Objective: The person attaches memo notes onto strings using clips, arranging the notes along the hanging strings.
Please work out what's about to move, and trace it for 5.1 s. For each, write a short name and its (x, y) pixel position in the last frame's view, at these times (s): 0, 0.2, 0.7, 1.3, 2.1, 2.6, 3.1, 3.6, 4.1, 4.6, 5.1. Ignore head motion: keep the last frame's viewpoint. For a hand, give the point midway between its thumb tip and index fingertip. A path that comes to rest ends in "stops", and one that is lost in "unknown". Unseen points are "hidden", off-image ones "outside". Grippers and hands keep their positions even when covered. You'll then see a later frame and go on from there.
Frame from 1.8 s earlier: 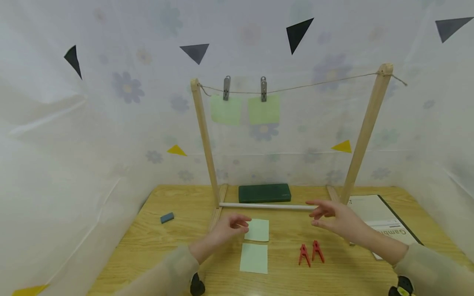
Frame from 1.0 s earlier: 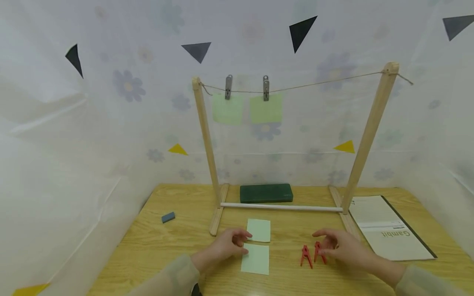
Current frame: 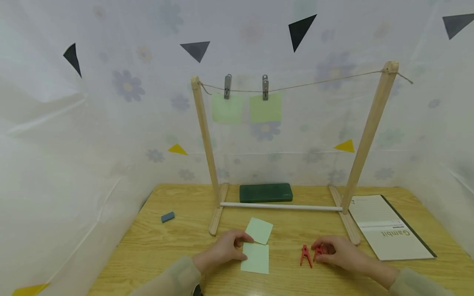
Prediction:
light green memo note: (256, 258) (256, 258) (255, 257) (255, 256) (261, 252) (266, 245) (273, 234) (283, 213) (295, 196) (302, 180) (300, 160)
red clothespin: (320, 251) (321, 251) (323, 249) (323, 245) (327, 233) (336, 221) (340, 203) (344, 184) (342, 168) (352, 147) (355, 121)
left hand: (253, 251) (252, 251) (252, 253) (250, 254) (251, 248) (260, 239) (268, 229) (275, 209) (287, 192) (292, 177) (289, 158)
right hand: (315, 254) (315, 254) (318, 255) (322, 244) (330, 238) (337, 224) (343, 209) (349, 188) (347, 170) (354, 148) (360, 119)

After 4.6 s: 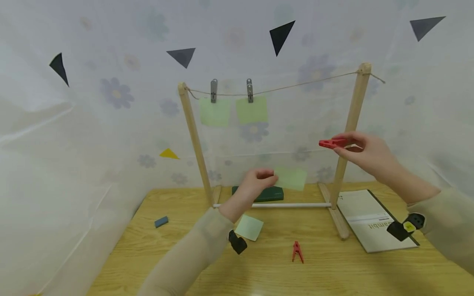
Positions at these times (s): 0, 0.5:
light green memo note: (290, 178) (287, 159)
red clothespin: (333, 144) (334, 119)
left hand: (280, 175) (276, 157)
right hand: (336, 145) (339, 118)

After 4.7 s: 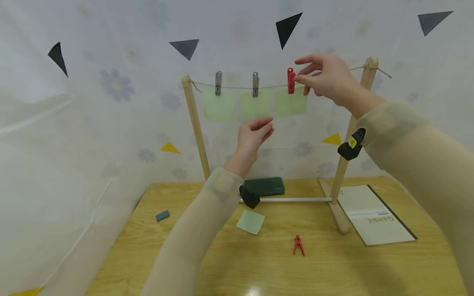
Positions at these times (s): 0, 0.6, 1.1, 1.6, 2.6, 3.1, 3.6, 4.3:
left hand: (275, 120) (267, 132) (262, 146) (256, 165) (249, 203) (247, 214) (246, 217) (248, 221)
right hand: (297, 70) (303, 87) (303, 117) (302, 149) (299, 193) (295, 215) (296, 230) (297, 245)

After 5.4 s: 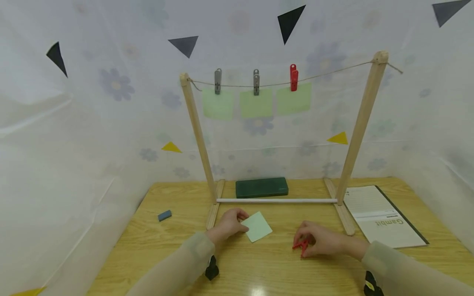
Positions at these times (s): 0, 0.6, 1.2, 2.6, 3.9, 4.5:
light green memo note: (256, 227) (256, 223) (267, 216) (311, 159) (337, 112) hidden
red clothespin: (301, 247) (305, 236) (319, 213) (356, 131) (362, 56) hidden
left hand: (251, 224) (250, 221) (260, 213) (305, 162) (322, 119) unknown
right hand: (300, 251) (304, 238) (314, 211) (358, 129) (367, 50) unknown

